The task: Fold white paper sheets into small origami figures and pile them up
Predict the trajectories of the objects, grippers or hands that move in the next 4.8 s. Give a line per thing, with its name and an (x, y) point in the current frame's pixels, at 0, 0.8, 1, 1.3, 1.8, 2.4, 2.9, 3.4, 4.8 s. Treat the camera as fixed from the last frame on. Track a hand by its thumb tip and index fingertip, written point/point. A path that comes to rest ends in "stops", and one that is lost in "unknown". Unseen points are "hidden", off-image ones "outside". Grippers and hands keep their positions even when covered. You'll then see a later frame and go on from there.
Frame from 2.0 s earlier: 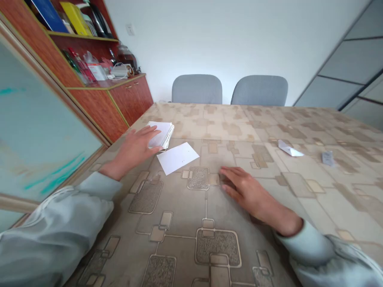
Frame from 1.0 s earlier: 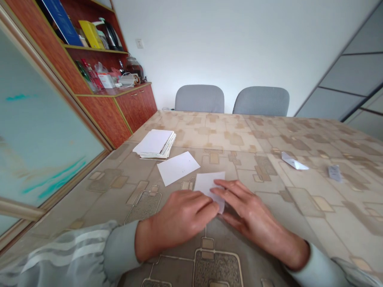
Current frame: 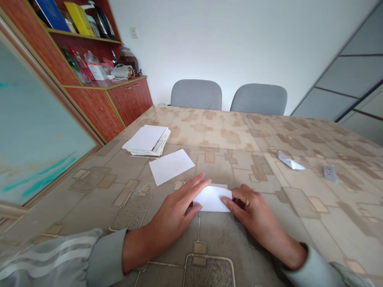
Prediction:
large white paper sheet: (212, 199) (212, 197) (209, 194) (208, 192) (168, 146) (110, 177) (109, 181) stops
small white paper sheet with faint marks: (172, 167) (172, 167) (172, 167) (172, 167) (172, 167) (172, 167) (175, 163) (199, 189) (213, 208)
left hand: (197, 203)/(209, 183) (197, 197)/(195, 205) (197, 193)/(189, 198) (196, 193)/(190, 201) (161, 154)/(161, 157) (89, 180)/(102, 173) (159, 176)/(171, 168) (203, 201)/(200, 205) (202, 218)/(208, 209)
right hand: (223, 197)/(234, 212) (227, 197)/(230, 209) (228, 195)/(228, 206) (233, 196)/(232, 182) (221, 207)/(209, 194) (221, 205)/(208, 200) (221, 206)/(209, 204) (221, 209)/(212, 186) (218, 206)/(213, 192)

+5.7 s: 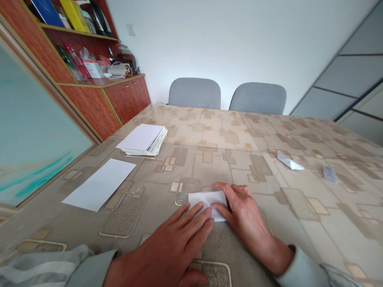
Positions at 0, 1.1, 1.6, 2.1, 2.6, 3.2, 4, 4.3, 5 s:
small white paper sheet with faint marks: (208, 206) (207, 205) (208, 206) (209, 201) (207, 205) (217, 220) stops
left hand: (202, 282)/(216, 223) (199, 282)/(214, 222) (193, 228)/(200, 219) (198, 218)/(198, 218) (196, 232)/(197, 234) (199, 233)/(206, 224) (202, 243)/(209, 228) stops
right hand: (215, 203)/(214, 189) (218, 231)/(215, 232) (221, 218)/(225, 229) (212, 214)/(215, 223) (210, 221)/(213, 230) (220, 208)/(223, 221) (224, 217)/(227, 214) (225, 219)/(227, 214) (226, 218)/(229, 212)

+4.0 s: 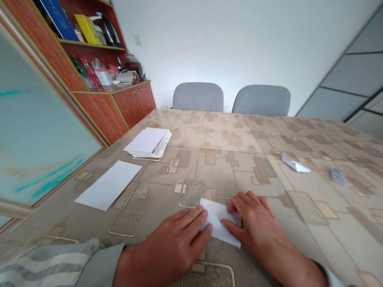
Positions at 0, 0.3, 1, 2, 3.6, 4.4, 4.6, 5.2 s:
small white paper sheet with faint marks: (220, 222) (220, 221) (220, 221) (219, 221) (213, 216) (217, 212) (220, 211) (220, 207)
left hand: (205, 244)/(212, 230) (207, 245)/(214, 231) (207, 245)/(214, 231) (206, 247)/(213, 232) (206, 235)/(201, 231) (210, 220)/(206, 227) (212, 211)/(206, 218) (212, 218)/(211, 225)
right hand: (228, 219)/(230, 216) (229, 222)/(231, 215) (230, 220)/(233, 214) (225, 214)/(228, 218) (219, 234)/(220, 238) (226, 225)/(227, 238) (230, 225)/(231, 235) (229, 214)/(233, 225)

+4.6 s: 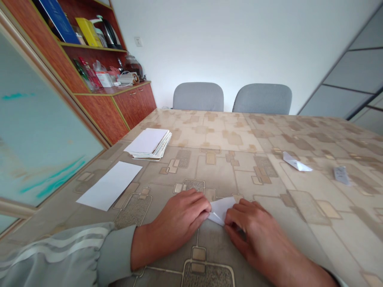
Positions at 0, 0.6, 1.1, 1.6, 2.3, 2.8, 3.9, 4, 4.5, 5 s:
small white paper sheet with faint marks: (220, 210) (220, 207) (223, 207) (223, 205) (224, 204) (224, 203) (226, 199) (224, 202) (219, 206) (219, 204)
left hand: (212, 211)/(206, 218) (212, 218)/(211, 225) (214, 199)/(213, 204) (215, 202)/(219, 189) (217, 203)/(219, 186) (218, 201)/(220, 186) (223, 206)/(221, 205) (219, 212)/(212, 215) (215, 218)/(211, 221) (212, 211)/(207, 214)
right hand: (230, 225)/(231, 235) (230, 214)/(233, 225) (236, 233)/(234, 225) (233, 208)/(237, 219) (225, 214)/(233, 200) (227, 213)/(236, 195) (228, 211)/(231, 219) (224, 219)/(227, 226) (228, 223)/(229, 227) (224, 214)/(226, 219)

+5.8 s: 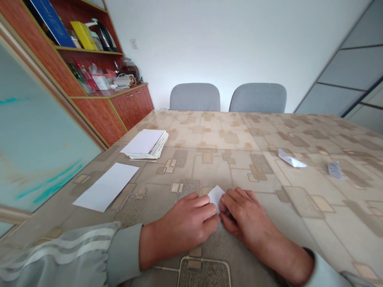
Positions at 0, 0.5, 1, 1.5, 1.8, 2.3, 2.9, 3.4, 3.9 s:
small white paper sheet with faint marks: (216, 199) (216, 201) (215, 208) (221, 215) (221, 216) (221, 219) (220, 217) (218, 215) (222, 215)
left hand: (217, 224)/(210, 224) (212, 213)/(206, 218) (205, 210)/(208, 207) (214, 223)/(210, 226) (213, 240)/(222, 230) (216, 268)/(222, 237) (216, 268)/(223, 236) (217, 277)/(225, 232) outside/(228, 235)
right hand: (223, 213)/(224, 214) (219, 215)/(221, 219) (223, 213)/(226, 225) (240, 223)/(229, 225) (231, 221)/(232, 227) (237, 231)/(233, 235) (225, 214)/(230, 217) (224, 214)/(229, 216) (240, 209)/(239, 209)

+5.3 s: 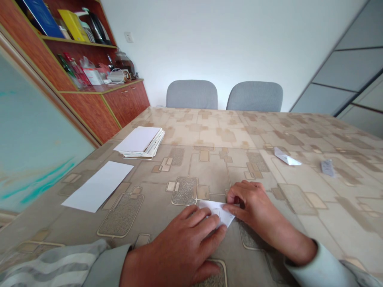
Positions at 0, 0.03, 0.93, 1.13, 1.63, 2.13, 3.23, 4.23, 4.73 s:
small white paper sheet with faint marks: (220, 213) (220, 213) (218, 212) (218, 211) (220, 214) (221, 216) (226, 203) (219, 202) (219, 203)
left hand: (220, 275)/(227, 234) (220, 275)/(226, 234) (222, 274)/(227, 232) (222, 273)/(227, 231) (222, 276)/(226, 232) (216, 212)/(213, 209) (221, 204)/(220, 201) (212, 203)/(206, 206) (214, 209)/(212, 208)
right hand: (226, 207)/(230, 208) (226, 206)/(231, 208) (226, 210)/(234, 222) (226, 214)/(234, 225) (226, 205)/(227, 210) (236, 209)/(229, 206) (225, 200)/(230, 207) (231, 207)/(234, 212) (227, 205)/(227, 208)

